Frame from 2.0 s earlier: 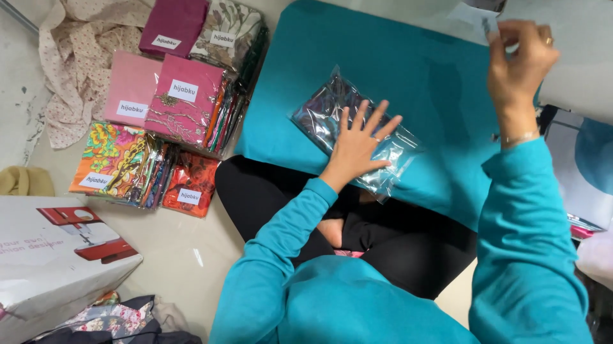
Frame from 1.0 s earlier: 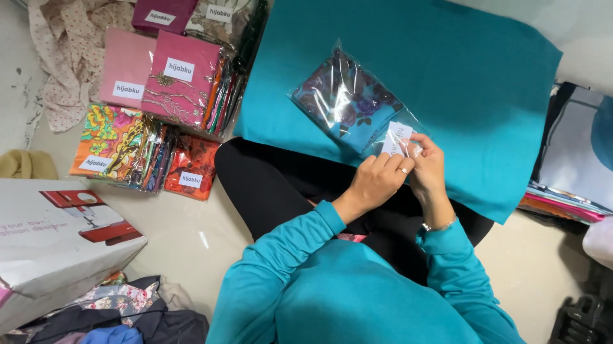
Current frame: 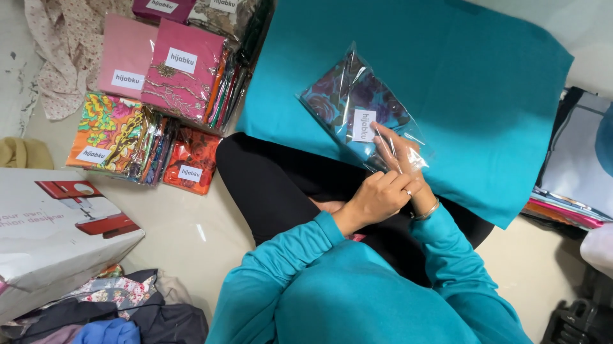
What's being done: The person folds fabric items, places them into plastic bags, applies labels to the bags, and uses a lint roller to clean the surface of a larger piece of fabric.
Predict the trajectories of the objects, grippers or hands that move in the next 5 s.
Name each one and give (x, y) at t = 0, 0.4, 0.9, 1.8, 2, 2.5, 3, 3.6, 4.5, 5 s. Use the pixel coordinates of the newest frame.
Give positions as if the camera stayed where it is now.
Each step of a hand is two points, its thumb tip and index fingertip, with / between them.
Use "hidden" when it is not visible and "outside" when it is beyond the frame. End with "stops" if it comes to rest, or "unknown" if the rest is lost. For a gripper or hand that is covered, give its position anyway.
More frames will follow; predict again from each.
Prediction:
clear plastic bag with folded teal floral scarf: (362, 113) (361, 113) (363, 111) (363, 110) (364, 111) (357, 109) (359, 109) (360, 107) (397, 103) (435, 107)
white hijabku label: (364, 125) (367, 119) (368, 122) (357, 103) (355, 104) (349, 100) (348, 98) (353, 96) (366, 110) (385, 140)
left hand: (405, 180)/(414, 180) (402, 181)/(407, 187) (401, 180)/(405, 188) (406, 180)/(405, 189) (406, 181)/(407, 188) (370, 130)/(370, 117) (357, 129)/(357, 105) (359, 131)/(360, 105) (413, 118)/(412, 92) (427, 99)/(432, 65)
right hand: (377, 139)/(373, 124) (378, 136)/(373, 123) (377, 143)/(372, 130) (367, 140)/(362, 116) (366, 141)/(360, 117) (366, 144)/(364, 127) (360, 135)/(354, 116) (365, 135)/(360, 116) (414, 187)/(438, 148) (510, 107)/(496, 100)

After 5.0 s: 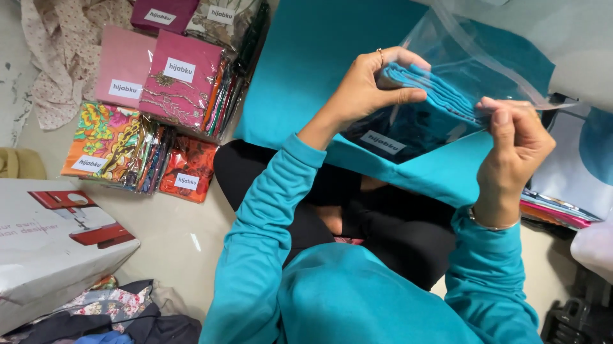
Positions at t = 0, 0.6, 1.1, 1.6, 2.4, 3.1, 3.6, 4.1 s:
clear plastic bag with folded teal floral scarf: (429, 110) (431, 89) (391, 122) (394, 117) (390, 111) (393, 110) (393, 107) (388, 108)
white hijabku label: (382, 142) (406, 129) hidden hidden hidden hidden hidden hidden
left hand: (421, 102)/(425, 70) (415, 46)/(420, 40) (358, 161)/(369, 152) (358, 157)/(365, 152) (353, 133)/(350, 140) (354, 133)/(347, 119) (363, 126)/(362, 108) (355, 157)/(366, 129)
right hand: (499, 109)/(485, 102) (509, 67)/(511, 58) (424, 172)/(420, 167) (422, 172)/(420, 175) (386, 117)/(399, 89) (364, 109)/(375, 79) (362, 109)/(373, 79) (370, 102)/(374, 78)

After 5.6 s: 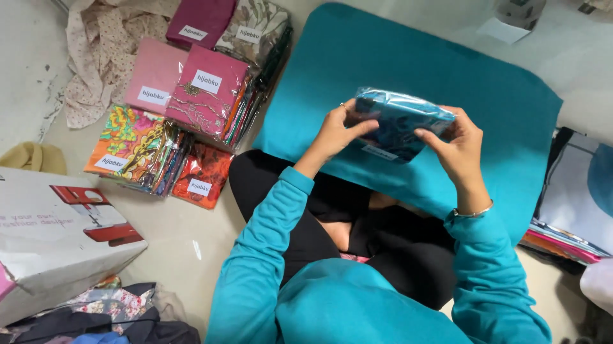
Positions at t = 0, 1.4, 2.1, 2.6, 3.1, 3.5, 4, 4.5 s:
clear plastic bag with folded teal floral scarf: (399, 122) (205, 171) (208, 168) (209, 165) (198, 164) (200, 164) (194, 164) (226, 181)
white hijabku label: (379, 152) (205, 190) (207, 185) (211, 183) (193, 181) (194, 183) (196, 178) (222, 194)
left hand: (378, 128)/(373, 109) (203, 165)/(191, 161) (208, 162)/(198, 159) (204, 162)/(186, 155) (240, 168)/(217, 160) (231, 160)/(212, 149) (232, 155)/(213, 149) (330, 213)/(322, 191)
right hand: (412, 132)/(433, 105) (426, 156)/(426, 155) (428, 155)/(427, 153) (428, 155)/(426, 153) (427, 154)/(426, 152) (426, 151)/(426, 150) (425, 150)/(425, 148) (452, 162)/(447, 160)

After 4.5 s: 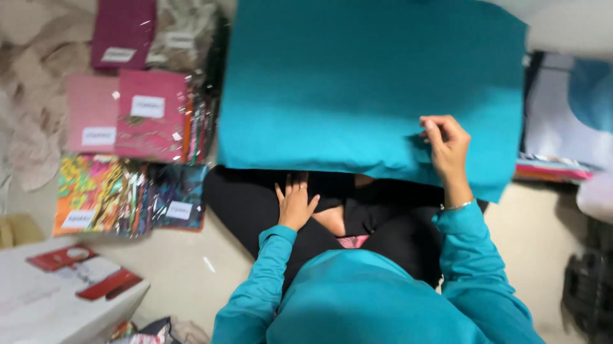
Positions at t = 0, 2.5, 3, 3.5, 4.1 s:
black, blue and white patterned satin scarf: (570, 110) hidden (518, 139) (458, 135) (428, 113)
left hand: (318, 196)/(305, 175) (461, 272)/(484, 207) (326, 165)/(336, 161) (292, 76)/(291, 83) (289, 119)/(292, 123)

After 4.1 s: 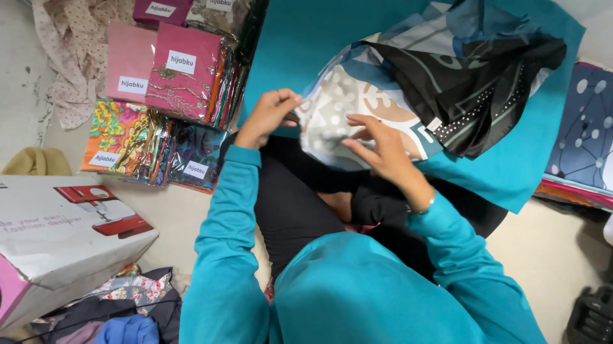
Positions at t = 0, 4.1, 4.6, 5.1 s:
black, blue and white patterned satin scarf: (431, 91) (363, 187) (383, 164) (397, 147)
left hand: (297, 99)/(300, 104) (140, 103)/(135, 85) unknown

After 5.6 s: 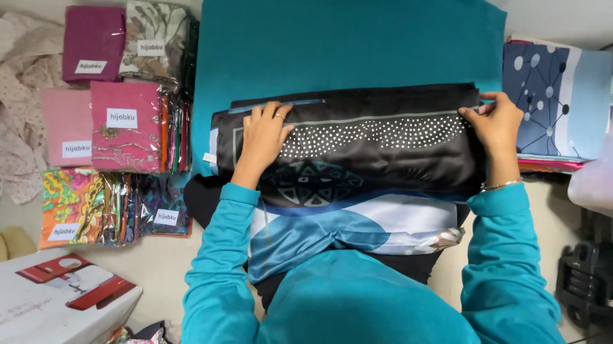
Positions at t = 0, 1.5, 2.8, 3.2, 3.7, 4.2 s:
black, blue and white patterned satin scarf: (356, 170) (358, 162) (359, 160) (365, 160) (363, 160) (360, 163)
left hand: (290, 128)/(289, 106) (236, 120)/(226, 115) (237, 135)/(236, 124) (246, 102)/(242, 98) (256, 104)/(255, 96) (234, 149)/(232, 135)
right hand: (463, 111)/(484, 98) (483, 87)/(487, 83) (511, 81)/(507, 78) (497, 81)/(498, 78) (487, 82)/(493, 77) (513, 99)/(521, 79)

